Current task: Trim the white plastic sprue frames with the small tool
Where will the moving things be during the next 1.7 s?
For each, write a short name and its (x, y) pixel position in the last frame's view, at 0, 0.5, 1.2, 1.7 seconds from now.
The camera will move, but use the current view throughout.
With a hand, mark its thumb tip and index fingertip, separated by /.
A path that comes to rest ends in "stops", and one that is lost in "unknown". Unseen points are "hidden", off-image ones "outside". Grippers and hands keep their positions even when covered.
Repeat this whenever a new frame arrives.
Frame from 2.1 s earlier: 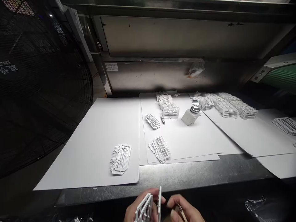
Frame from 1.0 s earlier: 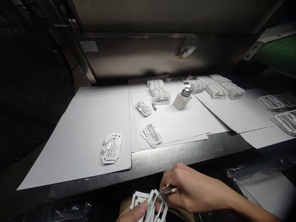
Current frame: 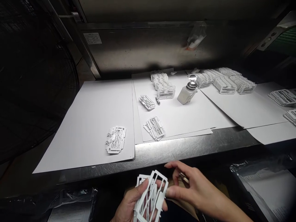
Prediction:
small metal trimming tool: (184, 178) (183, 167) (182, 166) (181, 165)
right hand: (166, 190)/(166, 173) (170, 169)/(163, 162) (158, 202)/(156, 182) (166, 163)/(170, 174)

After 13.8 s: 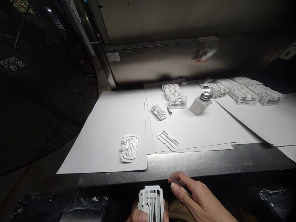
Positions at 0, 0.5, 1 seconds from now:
small metal trimming tool: hidden (174, 192) (175, 186)
right hand: (171, 184)/(171, 192) (164, 199)/(172, 205) (163, 181)/(163, 191)

